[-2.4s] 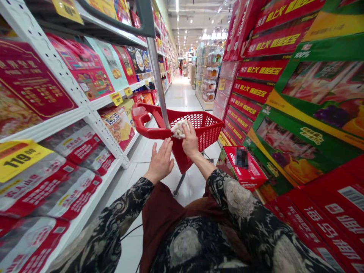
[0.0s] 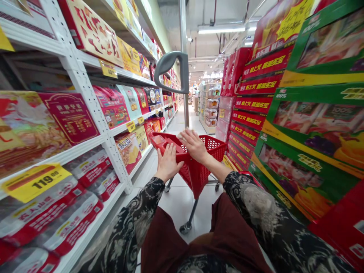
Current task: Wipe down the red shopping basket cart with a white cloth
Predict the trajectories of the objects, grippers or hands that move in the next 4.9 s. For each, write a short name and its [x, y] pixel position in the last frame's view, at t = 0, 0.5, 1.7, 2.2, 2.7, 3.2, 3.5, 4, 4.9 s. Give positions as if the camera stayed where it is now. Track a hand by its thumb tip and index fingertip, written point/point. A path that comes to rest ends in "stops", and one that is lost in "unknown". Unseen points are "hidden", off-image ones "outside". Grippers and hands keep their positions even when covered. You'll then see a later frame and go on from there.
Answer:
white cloth: [183, 137] [181, 146] [188, 153] [192, 153] [202, 154] [188, 153] [191, 152] [199, 151] [200, 152]
left hand: [182, 160]/[177, 146] [177, 158]/[171, 144] [179, 160]/[174, 147] [185, 160]/[180, 149] [189, 160]/[182, 146] [184, 158]/[180, 147] [186, 158]/[182, 148] [195, 158]/[189, 148] [191, 158]/[186, 147]
right hand: [185, 144]/[177, 139] [185, 150]/[178, 145] [192, 160]/[185, 151] [196, 161]/[189, 151] [206, 160]/[200, 151] [191, 162]/[183, 154] [193, 160]/[186, 152] [201, 157]/[194, 150] [203, 160]/[196, 152]

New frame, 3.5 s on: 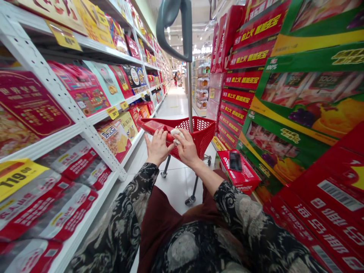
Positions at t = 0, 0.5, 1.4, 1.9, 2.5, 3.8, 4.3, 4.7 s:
white cloth: [176, 135] [186, 133] [187, 134] [188, 128] [193, 128] [171, 129] [177, 132] [181, 132]
left hand: [172, 141]/[168, 131] [181, 140]/[175, 131] [178, 141]/[172, 130] [179, 141]/[171, 129] [184, 144]/[179, 131] [171, 144]/[168, 131] [174, 140]/[168, 123] [180, 137]/[180, 126]
right hand: [179, 143]/[171, 135] [187, 139]/[180, 132] [189, 142]/[182, 134] [190, 136]/[184, 128] [193, 134]/[189, 126] [173, 137]/[167, 129] [177, 131]/[175, 119] [184, 129]/[183, 118]

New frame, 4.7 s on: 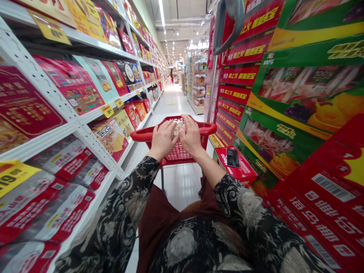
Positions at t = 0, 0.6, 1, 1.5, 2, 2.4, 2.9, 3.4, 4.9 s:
white cloth: [177, 130] [165, 129] [178, 128] [171, 128] [163, 131] [177, 131] [175, 133] [168, 132] [156, 132]
left hand: [177, 134]/[176, 123] [165, 133]/[164, 124] [177, 129]/[177, 123] [172, 129]/[171, 122] [162, 133]/[162, 124] [176, 137]/[178, 128] [175, 137]/[176, 129] [166, 134]/[167, 127] [154, 133]/[155, 128]
right hand: [181, 126]/[180, 115] [183, 131]/[183, 121] [183, 130]/[183, 119] [190, 126]/[191, 116] [189, 129]/[189, 125] [186, 132]/[185, 127] [186, 134]/[185, 127] [190, 133]/[189, 127] [191, 128]/[189, 123]

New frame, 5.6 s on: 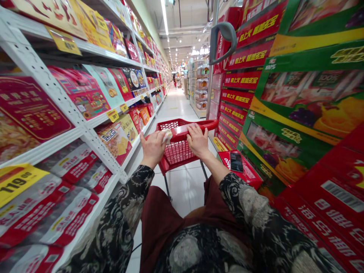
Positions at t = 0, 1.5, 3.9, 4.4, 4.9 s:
white cloth: [167, 136] [179, 136] [177, 127] [171, 131] [175, 129]
left hand: [167, 138]/[168, 132] [179, 138]/[181, 132] unknown
right hand: [189, 134]/[186, 127] [192, 137]/[189, 128] [180, 134]/[176, 126] [178, 137]/[170, 129] [180, 134]/[172, 127]

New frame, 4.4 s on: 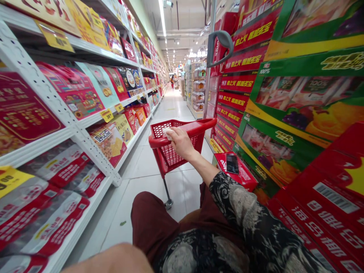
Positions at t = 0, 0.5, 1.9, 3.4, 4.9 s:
red shopping basket cart: [178, 143] [178, 143] [173, 143] [170, 146] [171, 147]
white cloth: [167, 133] [171, 131] [184, 129] [184, 136] [182, 151]
right hand: [174, 138]/[165, 131] [176, 136]/[168, 128] [189, 135]/[184, 128] [186, 144]/[180, 140] [189, 157]/[182, 155]

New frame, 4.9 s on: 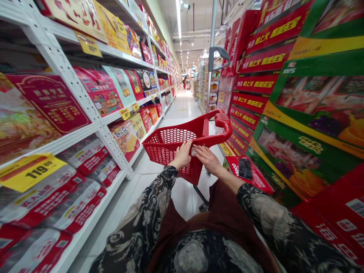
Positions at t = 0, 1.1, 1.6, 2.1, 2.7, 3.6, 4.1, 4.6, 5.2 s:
red shopping basket cart: [183, 146] [183, 147] [183, 146] [183, 146] [181, 143] [179, 145] [174, 147] [171, 144] [175, 141]
white cloth: [194, 151] [197, 140] hidden hidden hidden [208, 133] [197, 133] [197, 132] [202, 128]
left hand: [187, 156]/[192, 141] [187, 161]/[192, 151] [186, 162]/[186, 149] [187, 166]/[188, 153] [185, 162]/[185, 148] [193, 153]/[191, 137] [189, 152]/[186, 137] [180, 154]/[177, 139] [187, 150]/[184, 137]
right hand: [201, 157]/[194, 156] [200, 148]/[194, 144] [201, 150]/[195, 144] [198, 162]/[193, 159] [194, 158]/[189, 155] [211, 135]/[206, 128] [198, 134]/[195, 129] [199, 129]/[197, 128] [202, 129]/[200, 125]

